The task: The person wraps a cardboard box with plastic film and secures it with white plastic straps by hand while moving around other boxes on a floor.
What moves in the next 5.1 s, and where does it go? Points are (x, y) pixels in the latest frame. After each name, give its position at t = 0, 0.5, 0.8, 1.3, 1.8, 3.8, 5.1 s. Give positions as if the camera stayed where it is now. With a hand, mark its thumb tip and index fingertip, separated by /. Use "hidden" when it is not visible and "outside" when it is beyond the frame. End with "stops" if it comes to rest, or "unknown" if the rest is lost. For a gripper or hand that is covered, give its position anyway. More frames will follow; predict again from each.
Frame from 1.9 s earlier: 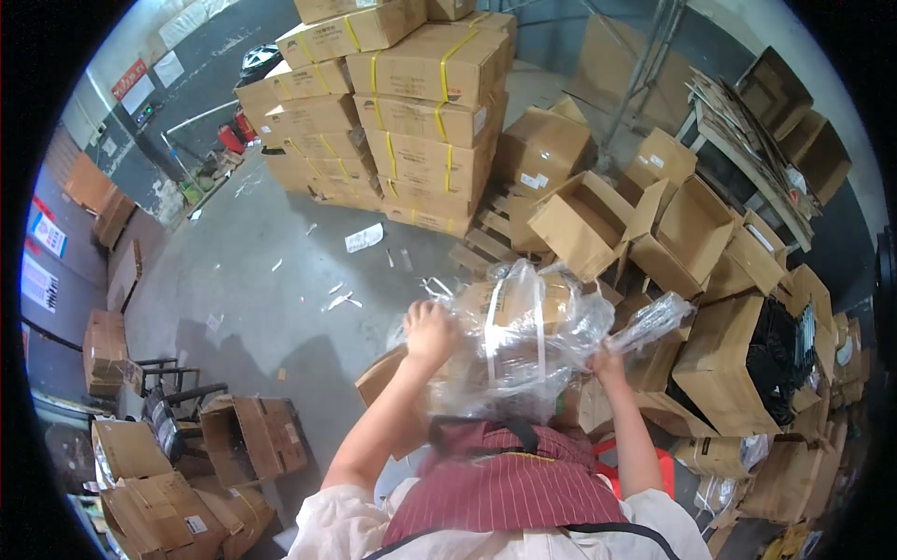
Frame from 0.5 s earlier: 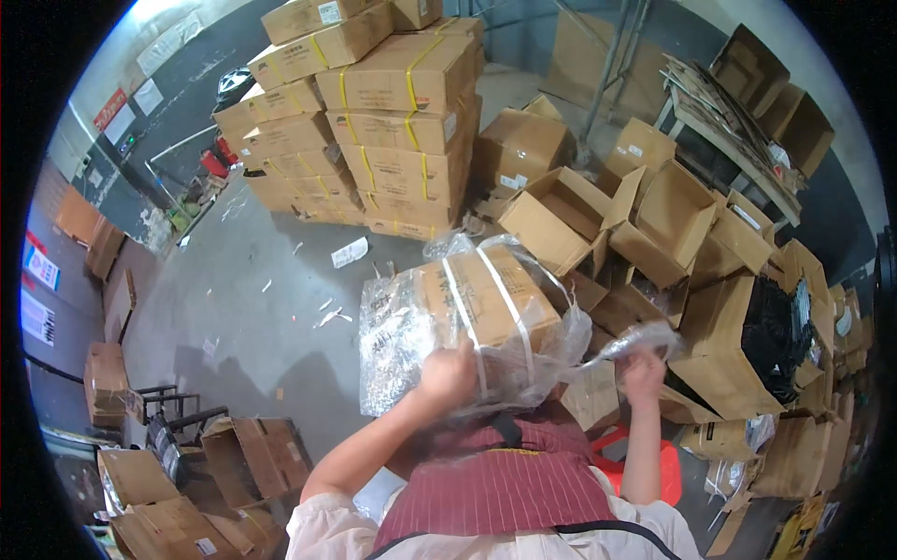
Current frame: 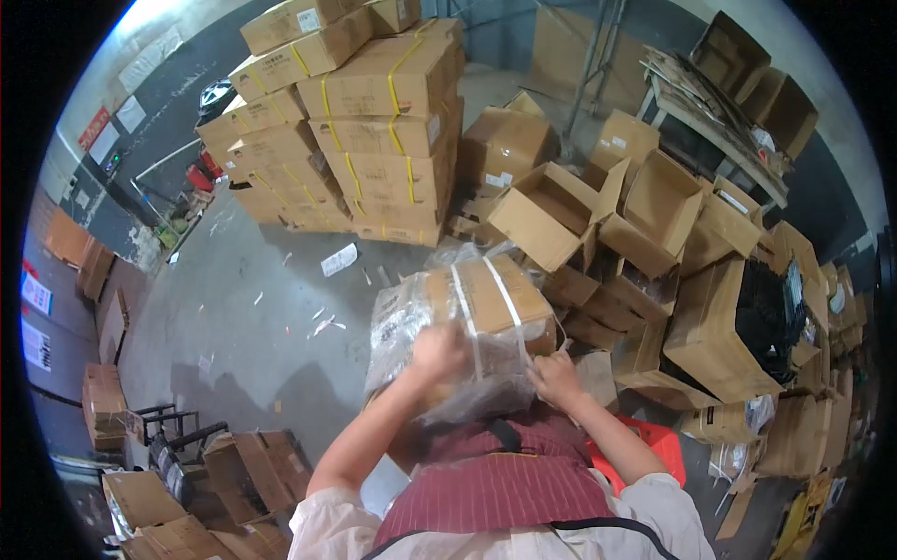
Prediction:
cardboard box with white straps: (469, 329) (473, 331) (480, 332) (467, 320) (447, 345) (434, 323) (457, 326)
clear plastic film: (448, 361) (469, 369) (481, 361) (438, 346) (433, 360) (164, 504) (482, 368)
left hand: (467, 337)/(457, 330) (512, 315)/(500, 313) (510, 307)/(503, 304) (479, 341)/(466, 332) (495, 375)/(492, 377) (216, 545)/(201, 538) (440, 415)/(431, 402)
right hand: (531, 376)/(539, 368) (548, 375)/(554, 371) (581, 363)/(585, 357) (529, 307)/(526, 288) (450, 312)/(448, 296) (476, 263)/(478, 264) (537, 277)/(543, 281)

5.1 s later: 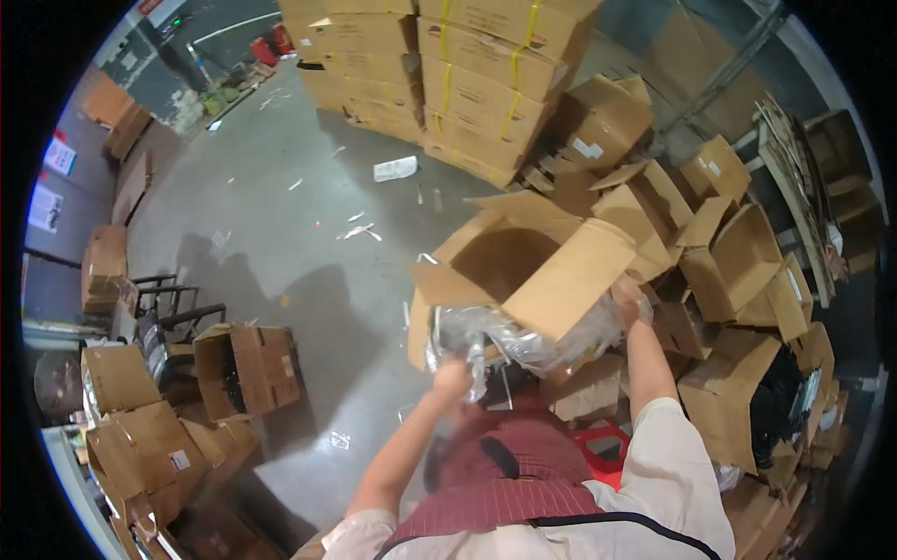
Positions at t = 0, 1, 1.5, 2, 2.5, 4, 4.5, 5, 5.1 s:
cardboard box with white straps: (516, 287) (490, 299) (521, 317) (540, 328) (549, 307) (514, 296) (486, 323) (485, 319) (492, 318)
clear plastic film: (526, 340) (495, 346) (546, 349) (615, 375) (623, 346) (593, 287) (573, 333) (577, 351) (578, 352)
left hand: (465, 372)/(460, 355) (478, 266)/(459, 253) (505, 251)/(476, 251) (480, 264)/(467, 280) (495, 254)/(459, 247) (425, 261)/(410, 261) (408, 284)/(394, 281) (399, 277)/(386, 273) (406, 272)/(393, 268)
right hand: (613, 272)/(615, 276) (536, 351)/(534, 339) (598, 350)/(598, 351) (714, 425)/(715, 419) (618, 364)/(631, 322) (595, 272)/(594, 259) (579, 327)/(573, 304) (620, 323)/(620, 321) (622, 323)/(623, 323)

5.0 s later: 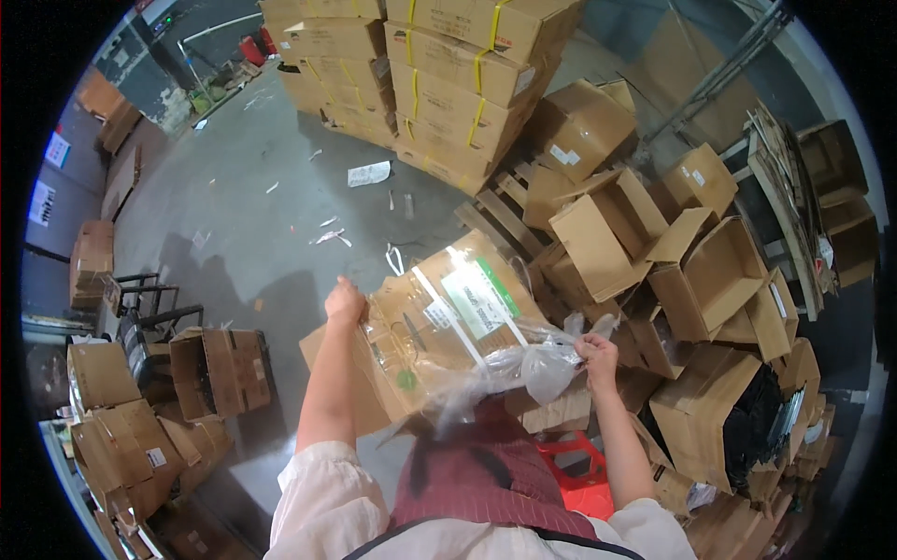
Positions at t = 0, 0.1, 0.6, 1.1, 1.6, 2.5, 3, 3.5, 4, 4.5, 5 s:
cardboard box with white straps: (442, 333) (447, 332) (430, 331) (412, 307) (419, 283) (449, 251) (458, 266) (431, 273) (414, 263) (439, 265) (454, 270)
clear plastic film: (530, 371) (531, 372) (495, 378) (459, 334) (457, 320) (483, 306) (501, 328) (476, 333) (461, 318) (490, 303) (523, 304)
left hand: (356, 288)/(345, 284) (363, 284)/(351, 279) (440, 380)/(438, 331) (419, 321)/(403, 306) (414, 290)/(402, 292) (478, 266)/(471, 260) (503, 331)/(497, 327) (440, 289)/(425, 267) (474, 237)/(439, 222) (463, 223)/(462, 221) (493, 230)/(492, 228)
right hand: (577, 343)/(577, 342) (580, 344)/(580, 344) (516, 357)/(537, 325) (466, 308)/(457, 284) (472, 282)/(476, 276) (455, 239)/(446, 226) (472, 233)/(467, 213) (513, 304)/(525, 270) (447, 288)/(456, 265) (500, 300)/(501, 287) (569, 313)/(557, 297)

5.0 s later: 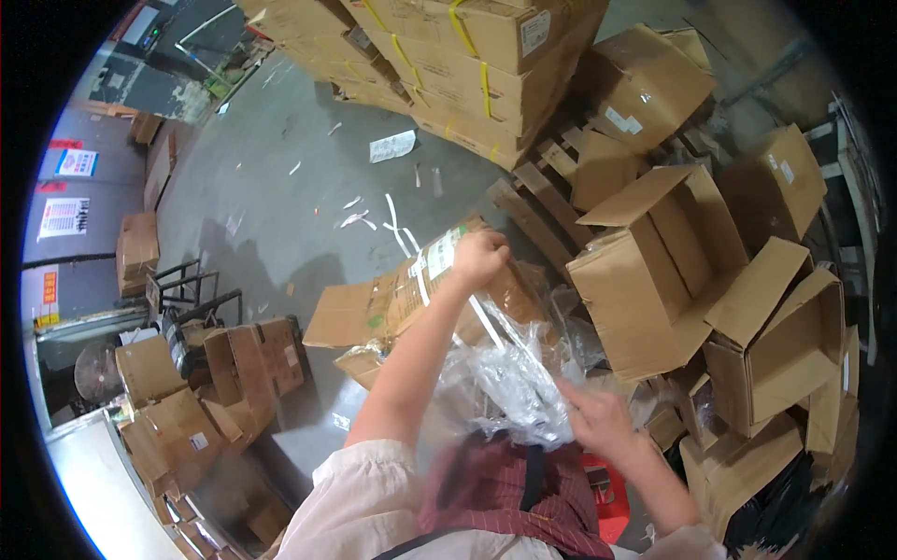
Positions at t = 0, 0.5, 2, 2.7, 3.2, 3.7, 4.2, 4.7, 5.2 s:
cardboard box with white straps: (448, 305) (421, 311) (437, 322) (399, 333) (447, 315) (423, 358) (433, 376) (463, 351) (493, 326)
clear plastic film: (512, 385) (475, 344) (486, 326) (455, 351) (535, 378) (454, 374) (486, 366) (528, 324) (529, 311)
left hand: (503, 251)/(505, 244) (438, 260)/(447, 254) (466, 235)/(463, 226) (418, 355)/(406, 344) (493, 389)/(489, 386) (341, 389)/(325, 380) (356, 401)/(350, 385) (367, 295)/(345, 284) (444, 382)/(423, 350)
right hand: (571, 404)/(560, 380) (473, 378)/(457, 370) (562, 354)/(552, 340) (460, 333)/(440, 324) (557, 373)/(544, 359) (461, 319)/(453, 299) (549, 329)/(542, 302) (532, 410)/(532, 386) (553, 378)/(598, 359)

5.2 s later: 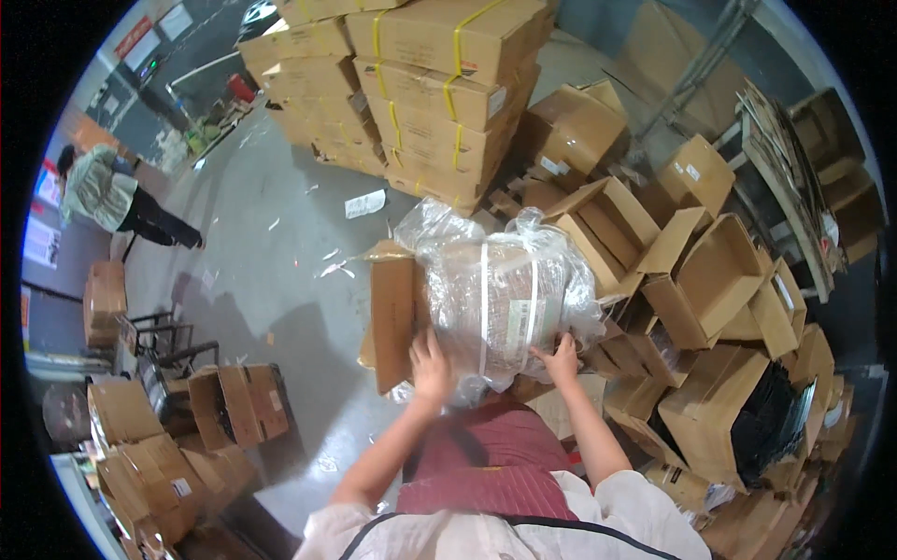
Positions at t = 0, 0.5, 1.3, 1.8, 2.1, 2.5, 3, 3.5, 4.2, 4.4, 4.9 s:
cardboard box with white straps: (476, 311) (471, 312) (453, 341) (448, 347) (440, 343) (446, 332) (447, 331) (445, 334) (447, 338) (434, 341) (435, 340)
clear plastic film: (502, 294) (492, 297) (496, 294) (489, 297) (472, 294) (470, 287) (464, 290) (456, 291) (461, 290) (453, 292) (465, 286)
left hand: (446, 357)/(428, 328) (461, 360)/(448, 346) (466, 356)/(480, 319) (482, 348)/(479, 341) (480, 327)/(477, 330) (466, 312)/(467, 321) (434, 334)/(426, 311) (434, 321)/(431, 315) (438, 340)/(443, 336) (414, 320)/(409, 319) (412, 282)/(401, 285)
right hand: (530, 351)/(561, 333) (529, 354)/(530, 365) (510, 330)/(504, 334) (511, 313)/(523, 316) (506, 292)/(517, 295) (497, 318)/(500, 300) (483, 288)/(490, 291) (478, 283)/(485, 286) (484, 288)/(488, 287) (482, 300)/(484, 298) (475, 290)/(483, 289)

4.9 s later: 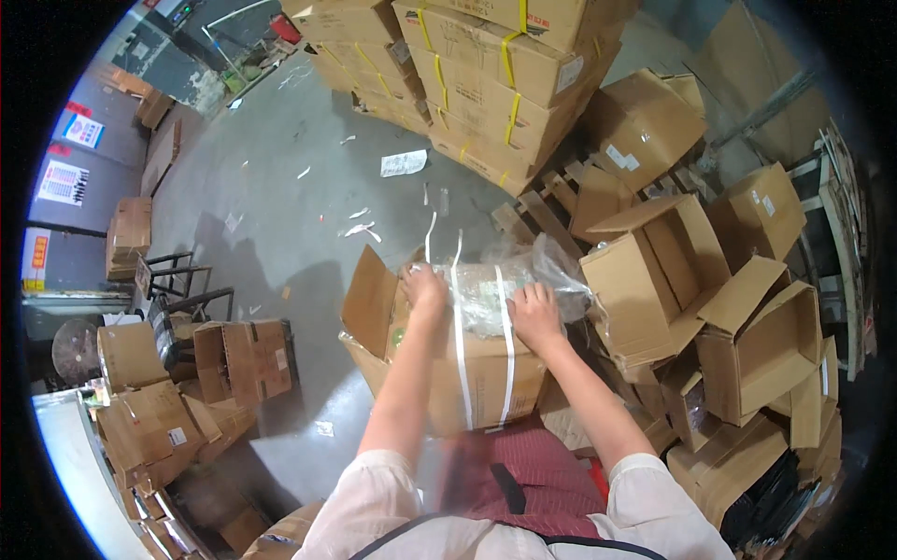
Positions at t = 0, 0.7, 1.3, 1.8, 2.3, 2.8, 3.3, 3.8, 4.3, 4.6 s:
cardboard box with white straps: (455, 347) (465, 342) (438, 375) (400, 411) (418, 402) (444, 380) (451, 366) (441, 411) (431, 416) (426, 408)
clear plastic film: (502, 291) (479, 280) (449, 321) (420, 335) (419, 326) (444, 310) (454, 302) (449, 341) (439, 345) (443, 346)
left hand: (442, 273)/(429, 272) (463, 296)/(452, 288) (434, 397)/(419, 353) (377, 358)/(370, 350) (395, 346)/(386, 350) (411, 307)/(404, 309) (430, 296)/(422, 292) (419, 344)/(409, 347) (414, 357)/(407, 356) (404, 359)/(398, 364)
right hand: (512, 303)/(521, 301) (490, 254)/(498, 258) (450, 300)/(477, 305) (422, 350)/(438, 349) (451, 341)/(464, 317) (463, 293)/(476, 283) (473, 285)/(482, 275) (464, 325)/(473, 322) (453, 324)/(465, 323) (438, 355)/(452, 359)

